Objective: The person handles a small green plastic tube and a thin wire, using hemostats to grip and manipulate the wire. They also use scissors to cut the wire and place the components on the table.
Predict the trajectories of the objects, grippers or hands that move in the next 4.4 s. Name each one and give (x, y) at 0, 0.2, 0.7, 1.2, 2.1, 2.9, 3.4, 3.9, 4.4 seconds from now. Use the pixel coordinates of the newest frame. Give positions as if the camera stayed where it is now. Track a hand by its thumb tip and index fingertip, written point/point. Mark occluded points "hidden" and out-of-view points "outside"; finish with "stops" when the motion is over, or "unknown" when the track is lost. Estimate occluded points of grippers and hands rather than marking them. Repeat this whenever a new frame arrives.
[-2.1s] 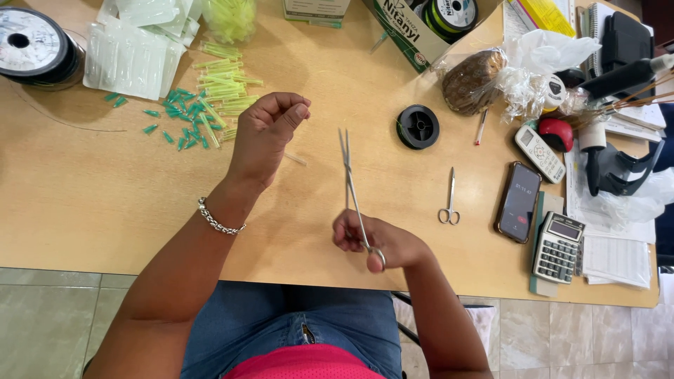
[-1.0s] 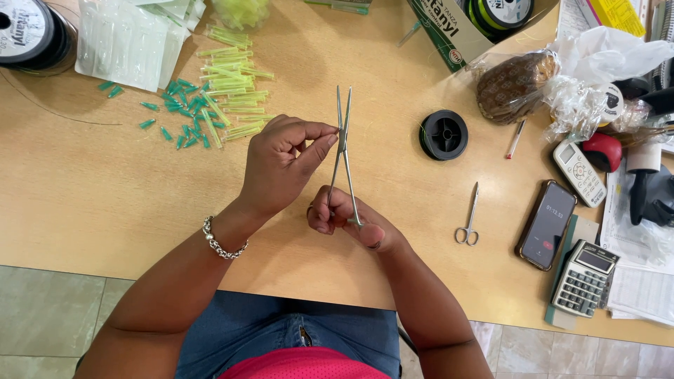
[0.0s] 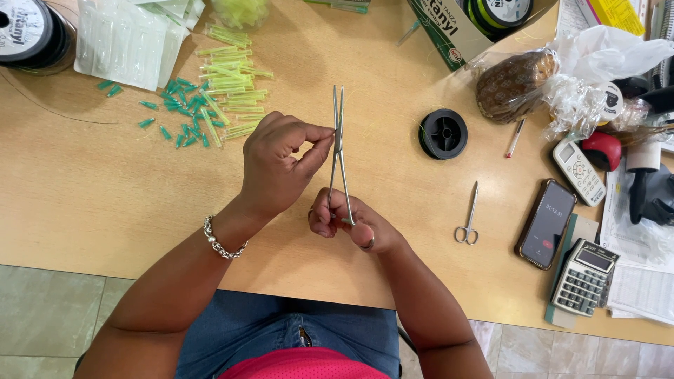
thin yellow-green wire: hidden hidden (349, 104) (340, 109) (330, 106) (336, 107) stops
right hand: (375, 237)/(322, 220) (365, 237)/(323, 223) (368, 237)/(328, 225) (374, 242)/(327, 226) (374, 242)/(326, 226) (356, 238)/(329, 231) (368, 240)/(330, 229) (363, 240)/(332, 230) (357, 236)/(336, 230)

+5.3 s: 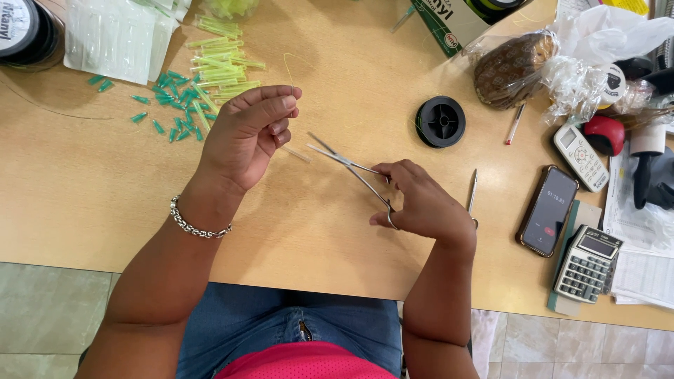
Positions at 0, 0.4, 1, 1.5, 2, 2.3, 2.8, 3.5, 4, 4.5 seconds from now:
steel hemostat: (356, 168) (356, 154) (354, 151) (354, 151) (354, 151) (354, 151) (354, 151) (354, 151) (354, 151) (354, 164)
thin yellow-green wire: (290, 73) (309, 85) (354, 160) (371, 145) (365, 145) (367, 139) (366, 140) (361, 149) (349, 133) (342, 111)
left hand: (292, 100)/(295, 91) (310, 119)/(313, 97) (351, 172)/(353, 161) (352, 180)/(353, 171) (353, 180)/(356, 171) (353, 180)/(354, 171) (353, 181)/(352, 171) (349, 179)/(349, 171) (342, 163)/(344, 156) (337, 157)/(339, 149)
right hand: (374, 223)/(377, 172) (383, 198)/(389, 155) (361, 158)/(358, 148) (364, 157)/(364, 158) (363, 156)/(362, 162) (362, 156)/(358, 156) (361, 158)/(357, 159) (360, 160)/(358, 163) (378, 182)/(378, 165) (378, 209)/(388, 168)

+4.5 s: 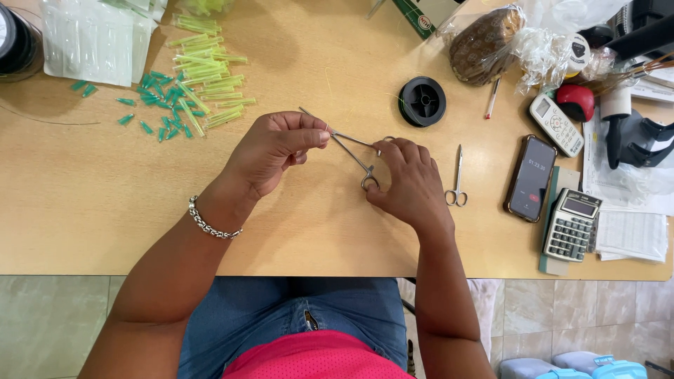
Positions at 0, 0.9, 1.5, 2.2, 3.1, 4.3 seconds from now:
steel hemostat: (345, 142) (358, 170) (340, 165) (345, 163) (346, 166) (349, 171)
thin yellow-green wire: (329, 93) (323, 109) (335, 120) (361, 148) (373, 154) (371, 157)
left hand: (328, 138)/(329, 130) (325, 130)/(324, 122) (332, 131)/(332, 124) (333, 144)/(337, 136) (335, 148)/(342, 142) (338, 149)/(345, 149)
right hand: (371, 189)/(377, 148) (353, 234)/(371, 204) (364, 263)/(313, 225) (375, 255)/(316, 224) (368, 252)/(324, 231) (372, 252)/(327, 236)

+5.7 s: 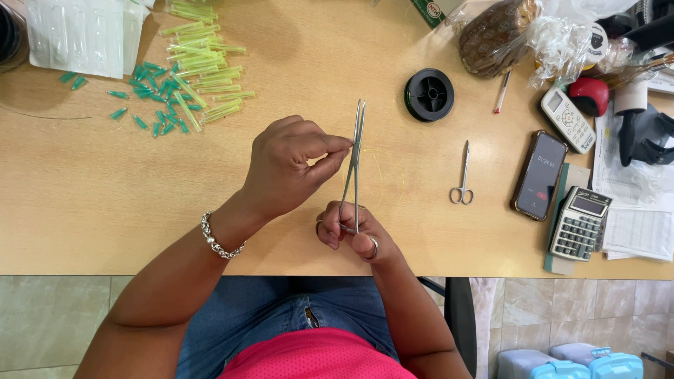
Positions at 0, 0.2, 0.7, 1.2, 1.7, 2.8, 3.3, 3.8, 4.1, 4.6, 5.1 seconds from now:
steel hemostat: (354, 172) (354, 172) (356, 172) (356, 173) (355, 172) (440, 105) (424, 98) (423, 98) (435, 96) (398, 94) (331, 127)
thin yellow-green wire: (376, 158) (376, 159) (377, 158) (377, 158) (376, 158) (335, 129) (344, 136) (345, 140) (346, 140) (326, 105) (371, 108)
left hand: (340, 144)/(349, 149) (341, 144)/(349, 149) (341, 146)/(350, 151) (341, 147)/(350, 152) (341, 146)/(350, 149) (330, 128)/(327, 118) (340, 148)/(339, 139) (341, 152)/(340, 141) (342, 153)/(340, 141) (323, 115)/(322, 108) (317, 109)/(317, 104)
right hand: (372, 249)/(332, 237) (375, 250)/(330, 237) (380, 252)/(331, 238) (380, 252)/(331, 238) (373, 250)/(332, 238) (340, 141)/(368, 133) (343, 125)/(371, 119) (344, 131)/(372, 126) (346, 131)/(377, 128) (360, 142)/(348, 144) (367, 211)/(313, 197)

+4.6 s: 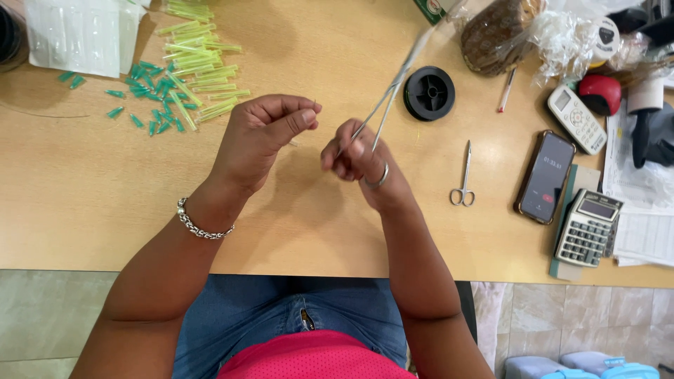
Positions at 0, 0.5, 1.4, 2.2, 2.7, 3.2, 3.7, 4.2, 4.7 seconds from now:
steel hemostat: (392, 93) (323, 126) (321, 129) (318, 129) (318, 129) (321, 128) (426, 114) stops
thin yellow-green wire: (319, 103) (363, 106) (359, 108) (359, 106) (360, 108) (350, 102) (336, 138) (340, 145) (338, 144)
left hand: (315, 114)/(316, 106) (309, 107)/(308, 102) (305, 109)/(304, 101) (305, 110)/(304, 101) (303, 108)/(304, 101) (301, 108)/(303, 100) (331, 144)/(332, 132) (333, 155)/(335, 143) (332, 157)/(333, 144)
right hand: (352, 141)/(343, 143) (357, 211)/(306, 197) (374, 212)/(310, 203) (364, 213)/(310, 205) (352, 209)/(316, 206) (356, 212)/(305, 198) (338, 135)/(369, 133) stops

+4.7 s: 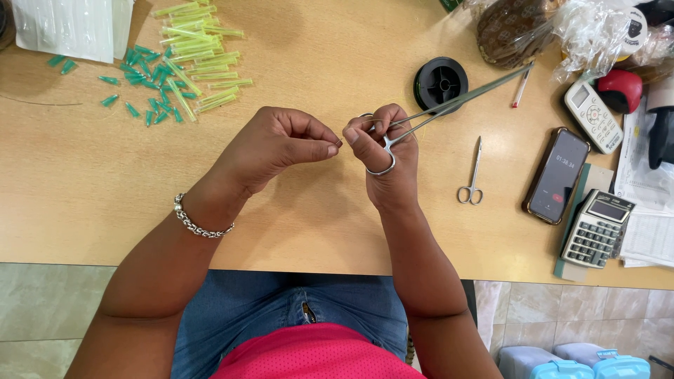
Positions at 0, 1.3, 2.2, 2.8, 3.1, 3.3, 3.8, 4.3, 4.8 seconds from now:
steel hemostat: (441, 108) (446, 109) (437, 102) (431, 100) (430, 100) (378, 130) (349, 183) (356, 186) (356, 186)
small steel scissors: (474, 174) (474, 174) (474, 174) (474, 174) (474, 174) (474, 174) (474, 174) (480, 168) (437, 197)
thin yellow-green wire: (343, 139) (343, 139) (340, 141) (342, 140) (336, 142) (302, 101) (334, 124) (359, 147) (359, 146)
left hand: (336, 153)/(337, 138) (337, 154)/(337, 141) (336, 153)/(335, 146) (337, 155)/(335, 148) (334, 145)/(331, 140) (301, 97)/(297, 95) (329, 116)/(324, 119) (352, 140)/(344, 136) (348, 138)/(341, 137)
right hand: (346, 130)/(379, 129) (347, 131)/(382, 129) (344, 128)/(375, 123) (344, 129)/(375, 120) (334, 143)/(364, 122) (330, 198)/(358, 163) (376, 227)/(390, 194) (474, 194)/(480, 186) (409, 205)/(416, 195)

